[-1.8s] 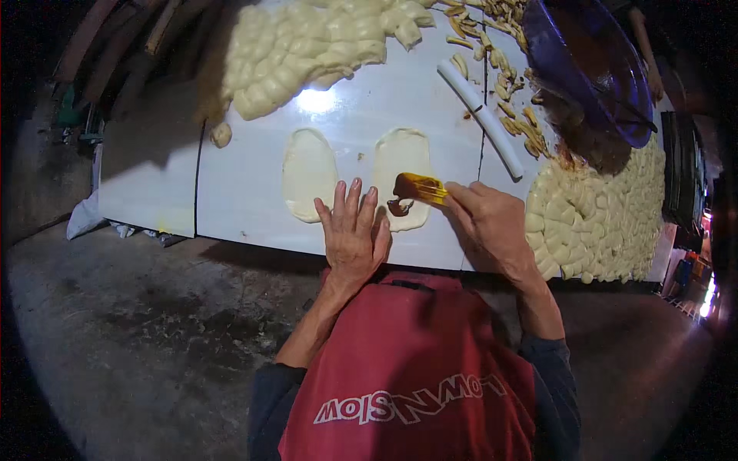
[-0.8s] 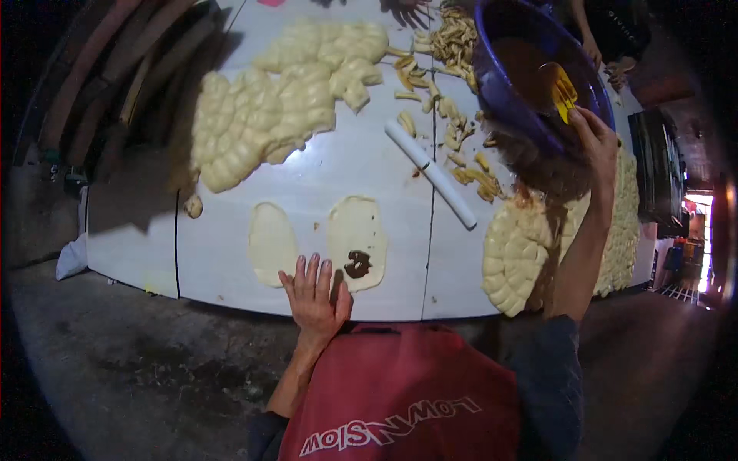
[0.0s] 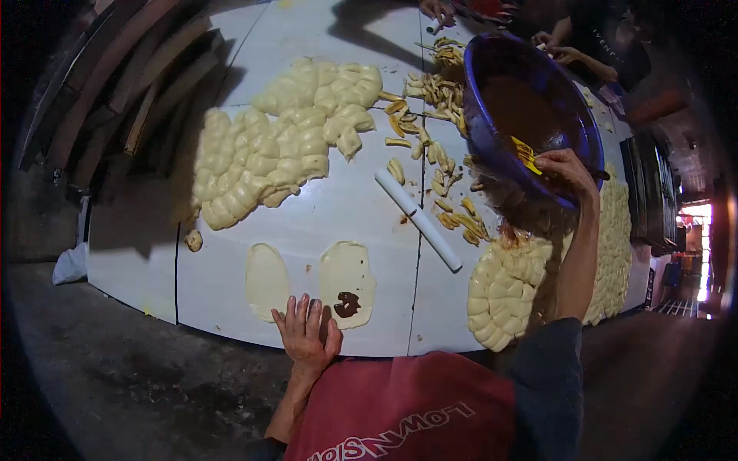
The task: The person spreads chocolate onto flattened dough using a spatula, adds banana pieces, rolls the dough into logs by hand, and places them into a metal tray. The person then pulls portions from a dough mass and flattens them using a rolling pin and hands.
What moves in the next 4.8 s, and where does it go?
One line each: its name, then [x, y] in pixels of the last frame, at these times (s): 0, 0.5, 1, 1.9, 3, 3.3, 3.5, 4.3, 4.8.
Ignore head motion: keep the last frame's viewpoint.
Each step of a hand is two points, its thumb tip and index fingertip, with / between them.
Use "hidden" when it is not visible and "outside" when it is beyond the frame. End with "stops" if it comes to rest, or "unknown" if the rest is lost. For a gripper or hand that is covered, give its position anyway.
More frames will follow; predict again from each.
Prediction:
yellow plastic spatula: [528, 158] [527, 159] [313, 288] [304, 289] [536, 203] [547, 210] [506, 239] [505, 254] [505, 254]
left hand: [329, 320]/[317, 300] [335, 318]/[323, 299] [295, 332]/[285, 313] [287, 327]/[284, 314] [272, 323]/[272, 310] [274, 323]/[272, 308] [270, 324]/[264, 307] [269, 327]/[261, 304] [324, 332]/[321, 322]
right hand: [535, 158]/[535, 162] [531, 163]/[528, 162] [321, 289]/[320, 276] [314, 301]/[308, 289] [551, 218]/[554, 200] [548, 220]/[546, 226] [522, 236]/[541, 234] [415, 145]/[420, 146] [360, 309]/[357, 301]

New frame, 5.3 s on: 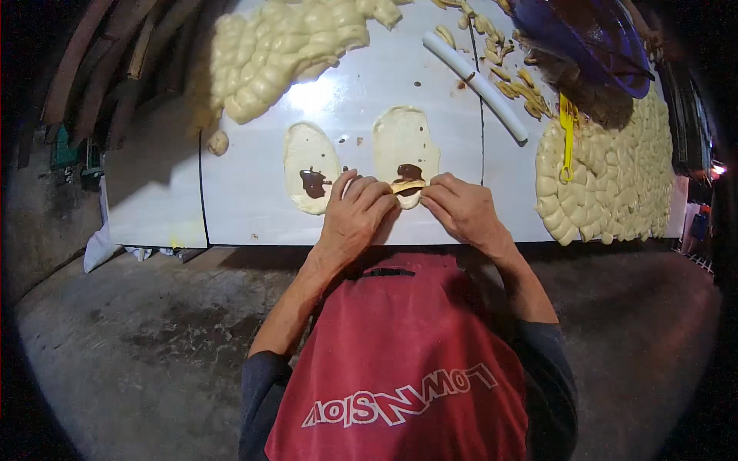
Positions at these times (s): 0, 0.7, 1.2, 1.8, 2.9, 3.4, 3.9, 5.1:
flattened dough piece: [405, 157] [403, 150] [403, 150] [401, 144] [407, 143] [399, 131] [401, 120] [428, 155]
left hand: [393, 209]/[395, 198] [394, 184]/[393, 166] [381, 182]/[390, 164] [373, 163]/[379, 153] [382, 174]/[385, 127] [379, 144]/[381, 128] [386, 133]/[392, 118] [401, 170]/[401, 139]
right hand: [425, 201]/[426, 192] [421, 183]/[422, 170] [421, 180]/[423, 169] [423, 168]/[426, 158] [429, 170]/[426, 126] [423, 151]/[416, 125] [417, 140]/[412, 115] [488, 91]/[491, 80]

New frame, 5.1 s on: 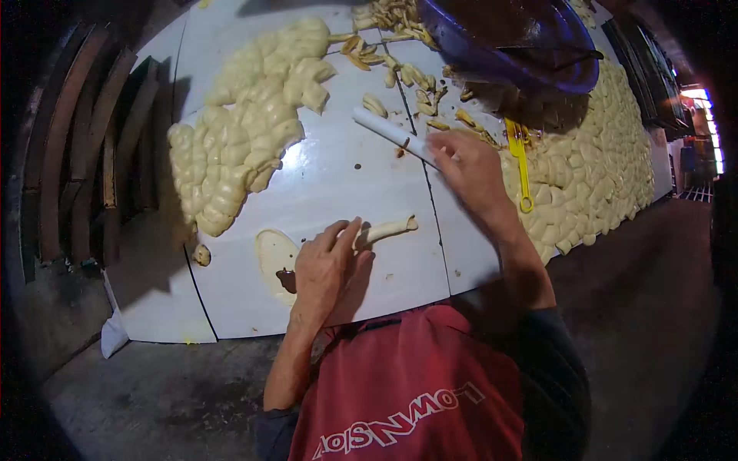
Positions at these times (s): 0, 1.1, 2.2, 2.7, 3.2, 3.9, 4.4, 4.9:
banana slice: hidden hidden hidden hidden hidden [456, 138] [340, 233] [296, 281]
left hand: [365, 249]/[357, 221] [288, 288]/[279, 273] [270, 297]/[264, 284] [272, 295]/[269, 284] [274, 298]/[271, 288] [274, 298]/[270, 287] [279, 293]/[269, 282] [297, 291]/[283, 270]
right hand: [429, 150]/[432, 135] [441, 82]/[442, 76] [474, 138]/[479, 131] [475, 139]/[476, 136] [463, 133]/[466, 122] [459, 143]/[457, 132] [341, 242]/[346, 235] [302, 285]/[297, 274]

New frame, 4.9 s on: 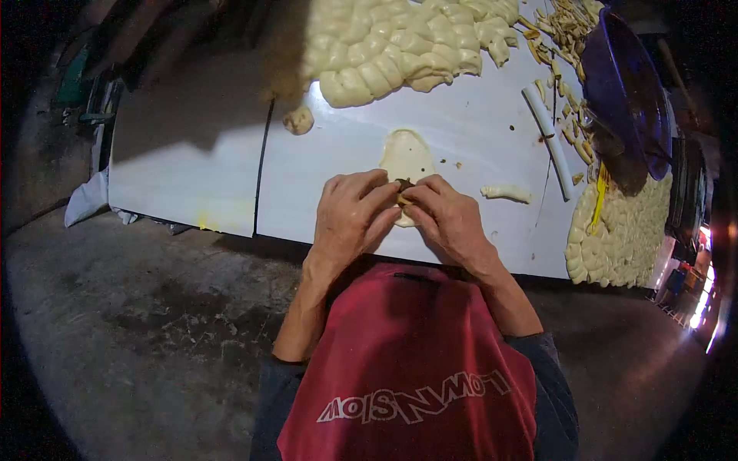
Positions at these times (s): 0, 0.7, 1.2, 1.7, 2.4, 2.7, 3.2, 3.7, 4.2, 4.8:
flattened dough piece: [406, 175] [406, 175] [406, 175] [406, 175] [408, 175] [407, 174] [409, 165] [408, 162] [409, 162] [408, 154]
banana slice: [404, 199] [421, 197] [411, 198] [411, 201] hidden hidden hidden hidden hidden hidden
left hand: [398, 212]/[396, 182] [399, 207]/[403, 195] [402, 207]/[399, 191] [403, 206]/[399, 194] [387, 209]/[384, 197] [372, 192]/[378, 181] [382, 180]/[380, 169] [383, 186]/[387, 151] [388, 188]/[391, 140] [386, 173]/[394, 155]
right hand: [408, 207]/[407, 193] [434, 203]/[430, 190] [425, 200]/[423, 188] [425, 206]/[419, 196] [435, 209]/[434, 202] [439, 197]/[434, 184] [435, 173]/[441, 167] [428, 188]/[429, 154] [430, 189]/[431, 149] [429, 174]/[429, 151]

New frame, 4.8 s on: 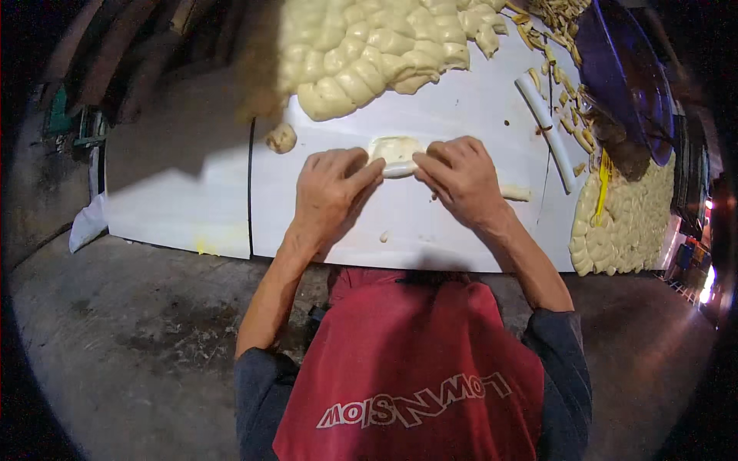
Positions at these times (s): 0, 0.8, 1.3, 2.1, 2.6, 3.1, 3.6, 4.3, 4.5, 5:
flattened dough piece: [397, 161] [396, 146] [397, 134] [513, 164] [499, 168] [499, 168] [502, 167] [505, 173] stops
left hand: [376, 183]/[383, 164] [374, 160]/[380, 143] [377, 145]/[377, 121] [488, 167]/[491, 153] [482, 199]/[491, 176] [472, 186]/[478, 176] [467, 179]/[481, 140] [486, 189]/[497, 164] [483, 189]/[499, 152] [477, 170]/[478, 156]
right hand: [422, 179]/[419, 156] [419, 157]/[417, 137] [424, 132]/[421, 114] [531, 170]/[527, 157] [516, 202]/[523, 181] [515, 195]/[520, 182] [516, 194]/[529, 155] [518, 188]/[520, 170] [517, 199]/[526, 160] [519, 185]/[518, 168]

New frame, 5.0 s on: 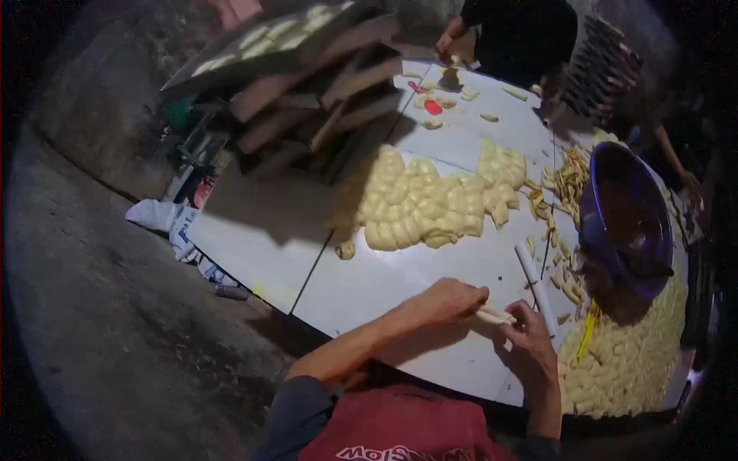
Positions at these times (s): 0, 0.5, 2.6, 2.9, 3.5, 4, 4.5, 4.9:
flattened dough piece: [491, 318] [334, 159] hidden hidden hidden hidden hidden hidden
flattened dough piece: [496, 311] [346, 151] hidden hidden hidden hidden hidden hidden
left hand: [470, 308]/[473, 299] [304, 172]/[311, 148] [146, 168]/[148, 155] [170, 242]/[171, 232] [226, 283]/[225, 270] [260, 263]/[264, 245] [274, 246]/[279, 231] [263, 251]/[265, 235]
right hand: [503, 324]/[507, 312] [385, 164]/[373, 138] [293, 225]/[280, 210] [281, 317]/[274, 287] [385, 322]/[389, 305] [362, 354]/[385, 318] [463, 338]/[496, 324] [346, 329]/[366, 292]

